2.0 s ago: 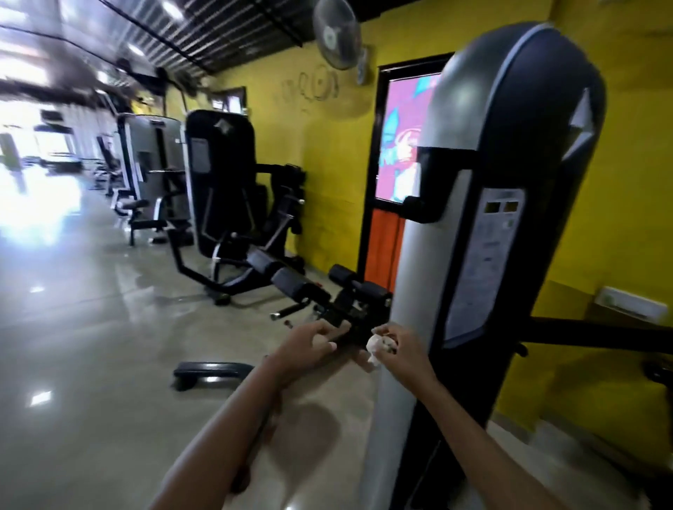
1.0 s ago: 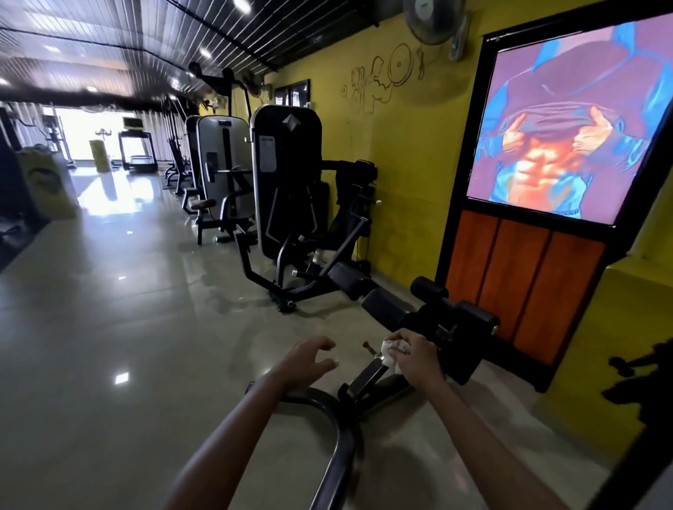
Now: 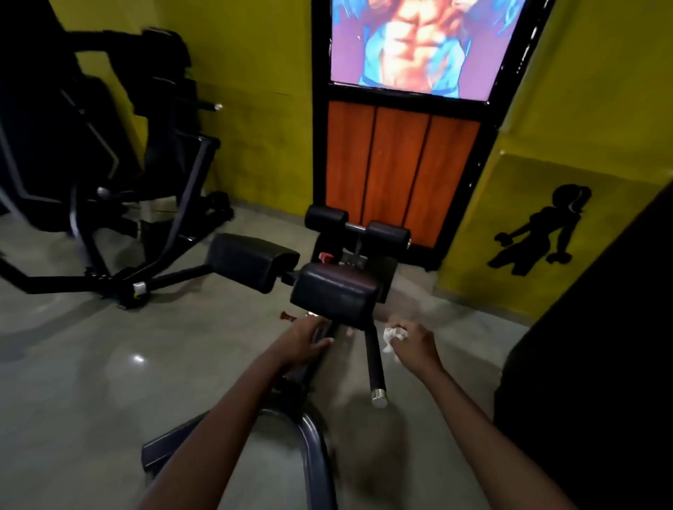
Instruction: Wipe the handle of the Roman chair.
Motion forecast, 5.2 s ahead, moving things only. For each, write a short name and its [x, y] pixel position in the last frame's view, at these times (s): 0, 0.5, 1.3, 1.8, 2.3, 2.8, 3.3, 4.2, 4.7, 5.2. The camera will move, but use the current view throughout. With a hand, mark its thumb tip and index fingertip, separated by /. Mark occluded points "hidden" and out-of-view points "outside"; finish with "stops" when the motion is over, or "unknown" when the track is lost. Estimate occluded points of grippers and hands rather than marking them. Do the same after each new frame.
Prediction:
crumpled white wipe: [393, 336] [387, 340] [376, 328] [376, 330] [373, 331] [369, 332] [371, 336] [374, 360] [376, 371] [376, 378]
left hand: [330, 338]/[329, 321] [352, 325]/[350, 298] [363, 307]/[364, 283] stops
right hand: [395, 338]/[388, 337] [387, 339]/[383, 335] [373, 328]/[372, 323] [373, 330]/[371, 327] [371, 328]/[369, 324] [372, 334]/[372, 325] [374, 340]/[375, 333] [378, 366]/[378, 356] [380, 379]/[379, 367] [380, 386]/[380, 374]

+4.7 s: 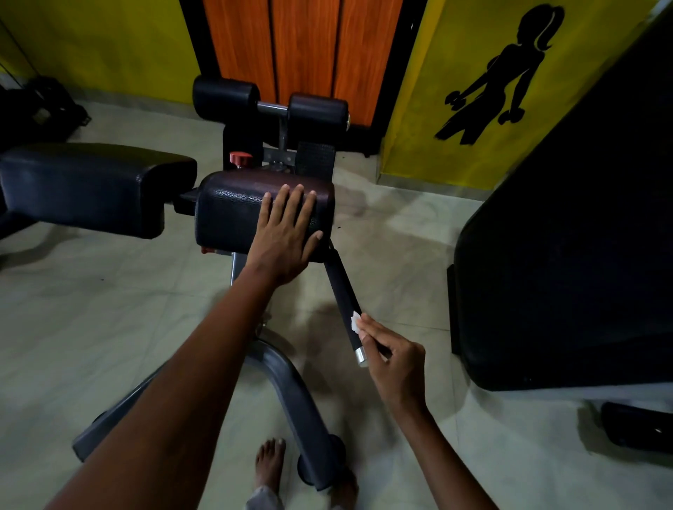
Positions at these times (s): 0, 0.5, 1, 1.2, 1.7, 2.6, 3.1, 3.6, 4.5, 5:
crumpled white wipe: [356, 322] [359, 333] [340, 255] [335, 246] [334, 266] [350, 299] [363, 328] [353, 261] [355, 286] [369, 320]
right hand: [363, 332]/[359, 315] [367, 344]/[363, 326] [344, 254]/[340, 246] [340, 247]/[336, 244] [340, 269]/[334, 262] [359, 310]/[355, 294] [369, 341]/[367, 325] [348, 258]/[353, 252] [359, 295]/[355, 284] [376, 335]/[371, 323]

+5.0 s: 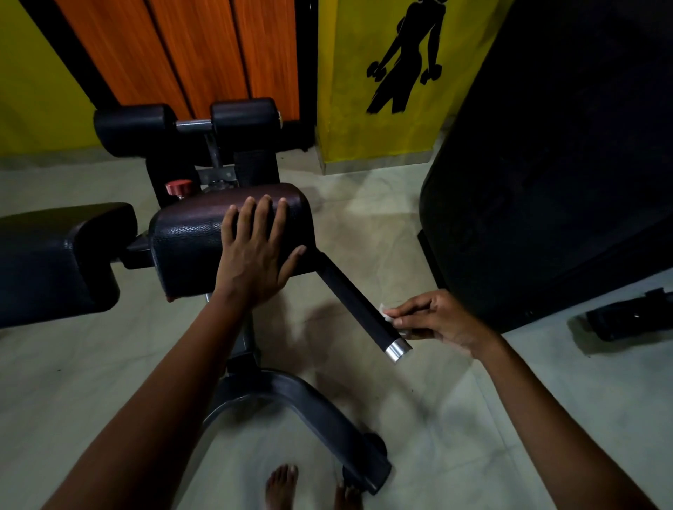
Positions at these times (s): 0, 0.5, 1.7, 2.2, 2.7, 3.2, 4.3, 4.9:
crumpled white wipe: [386, 314] [367, 279] [395, 346] [344, 251] [322, 273] [337, 300] [319, 273] [332, 298]
right hand: [398, 327]/[389, 316] [369, 271]/[363, 268] [401, 340]/[389, 342] [353, 253]/[341, 246] [336, 273]/[328, 276] [358, 310]/[340, 316] [332, 281]/[328, 280] [355, 308]/[351, 316]

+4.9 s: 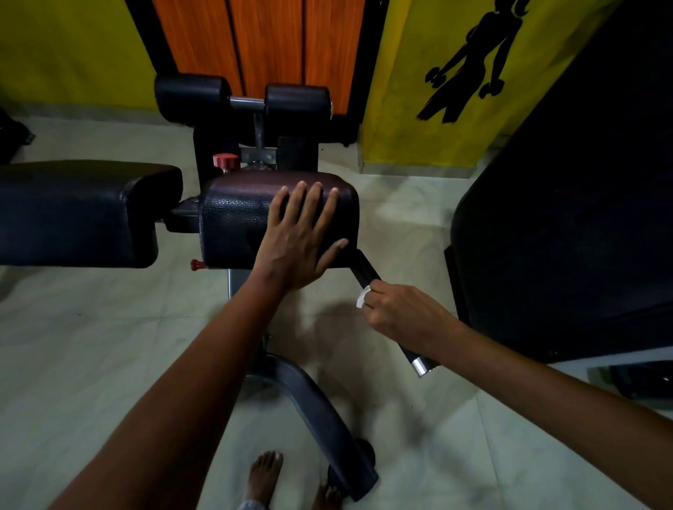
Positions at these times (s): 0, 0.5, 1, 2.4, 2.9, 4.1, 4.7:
crumpled white wipe: [363, 298] [392, 347] [394, 351] [435, 358] [470, 326] outside outside
left hand: [341, 237]/[324, 191] [340, 239]/[325, 192] [342, 240]/[326, 191] [331, 249]/[329, 195] [316, 249]/[321, 208] outside outside
right hand: [384, 312]/[379, 320] [424, 375]/[410, 372] [413, 363]/[401, 358] [420, 366]/[440, 360] [483, 318]/[485, 320] outside outside

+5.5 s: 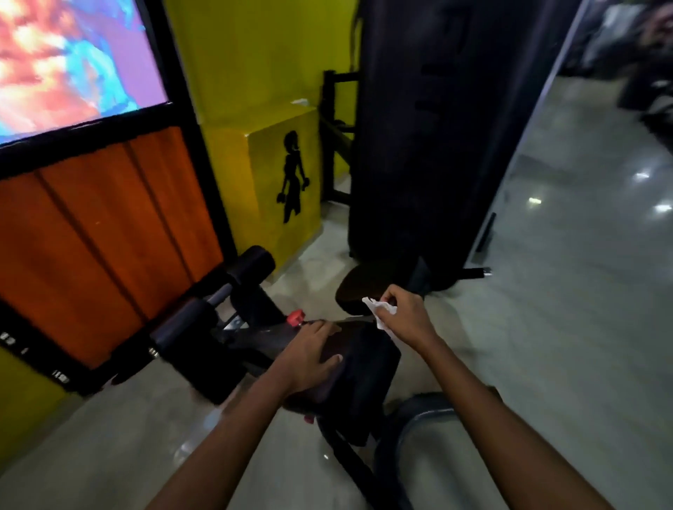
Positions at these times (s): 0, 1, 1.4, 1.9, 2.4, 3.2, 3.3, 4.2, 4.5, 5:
crumpled white wipe: [380, 310] [408, 389] [381, 484] outside outside [388, 491] [374, 473] outside [396, 507] [359, 458]
left hand: [344, 355]/[340, 327] [353, 379]/[380, 371] [340, 405]/[370, 407] [338, 390]/[365, 399] stops
right hand: [377, 307]/[386, 311] [404, 396]/[402, 401] [374, 497]/[359, 492] outside outside [360, 489]/[367, 485] [349, 473]/[357, 468] outside outside/[391, 505] [348, 457]/[346, 459]

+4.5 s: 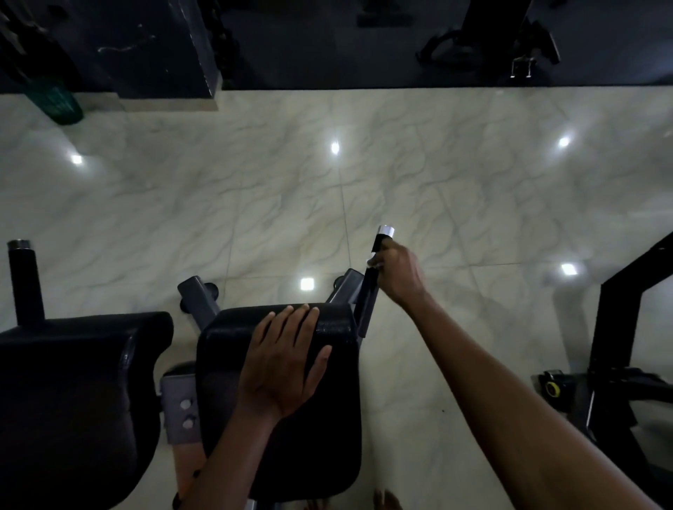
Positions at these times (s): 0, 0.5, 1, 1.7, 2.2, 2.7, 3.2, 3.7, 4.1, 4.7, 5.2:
crumpled white wipe: [373, 260] [358, 306] [383, 271] [386, 262] [370, 325] [391, 249] [376, 311] [384, 249] [371, 270] [352, 301] [368, 227]
right hand: [383, 269]/[372, 265] [363, 317]/[365, 318] [388, 277]/[378, 274] [386, 272]/[383, 271] [371, 330]/[372, 322] [396, 262]/[394, 251] [380, 319]/[378, 309] [394, 260]/[387, 247] [376, 258]/[369, 255] [359, 304]/[341, 283] [372, 229]/[368, 226]

